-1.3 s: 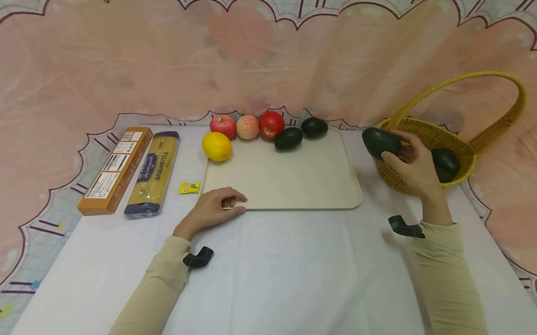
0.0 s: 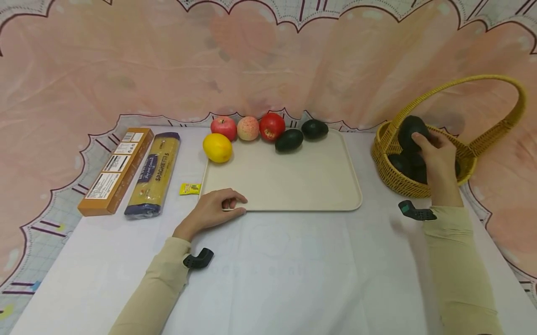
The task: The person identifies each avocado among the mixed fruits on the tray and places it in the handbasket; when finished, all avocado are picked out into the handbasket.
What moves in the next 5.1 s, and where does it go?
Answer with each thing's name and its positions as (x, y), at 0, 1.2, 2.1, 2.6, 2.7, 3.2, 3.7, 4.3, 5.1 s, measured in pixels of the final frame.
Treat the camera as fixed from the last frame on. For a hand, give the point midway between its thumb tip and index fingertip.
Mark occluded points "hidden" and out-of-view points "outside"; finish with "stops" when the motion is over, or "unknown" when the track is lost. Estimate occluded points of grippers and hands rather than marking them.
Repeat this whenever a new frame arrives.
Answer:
dark green avocado: (413, 134) (399, 138) (396, 140) (393, 146) stops
right hand: (412, 130) (389, 133) (385, 139) (393, 130) (396, 128) (396, 123) (339, 128) (299, 136) (282, 141)

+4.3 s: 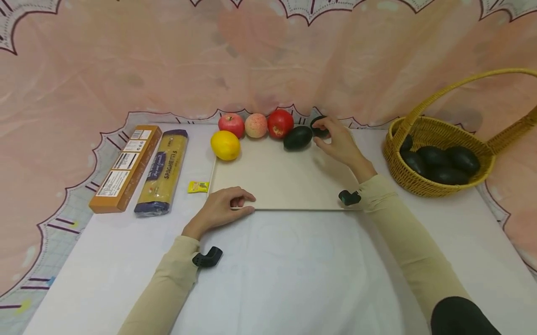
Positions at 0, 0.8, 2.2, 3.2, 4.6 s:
dark green avocado: (298, 138) (298, 140) (320, 135) (366, 126) (432, 131)
right hand: (308, 133) (291, 138) (311, 134) (358, 123) (431, 127)

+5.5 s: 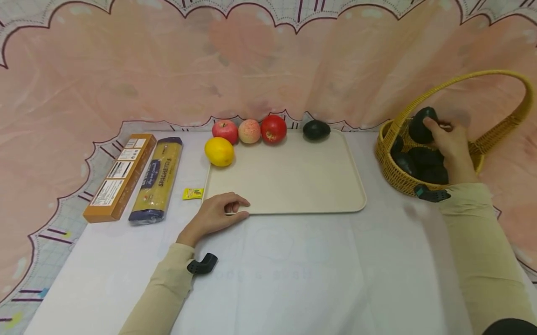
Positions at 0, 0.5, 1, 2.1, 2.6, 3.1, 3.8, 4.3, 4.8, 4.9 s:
dark green avocado: (424, 126) (420, 128) (416, 131) hidden (409, 135) (413, 138) stops

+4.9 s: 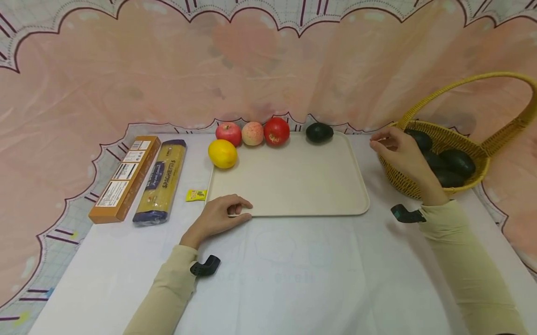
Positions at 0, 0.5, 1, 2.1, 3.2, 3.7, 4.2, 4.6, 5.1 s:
dark green avocado: (319, 133) (319, 133) (319, 133) (320, 133) (317, 137) (326, 132) (334, 133) (346, 130) (364, 125)
right hand: (367, 141) (345, 138) (336, 137) (317, 132) (311, 135) (319, 130) (326, 127) (337, 124) (356, 119)

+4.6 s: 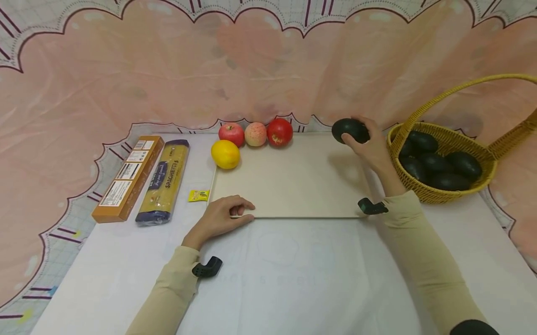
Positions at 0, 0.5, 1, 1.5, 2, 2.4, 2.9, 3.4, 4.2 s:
dark green avocado: (350, 131) (369, 126) (391, 128) (418, 127) (443, 125) (456, 126) (460, 128) (464, 131) (460, 139)
right hand: (341, 126) (361, 120) (385, 122) (414, 121) (442, 120) (455, 119) (458, 120) (457, 124) (451, 131)

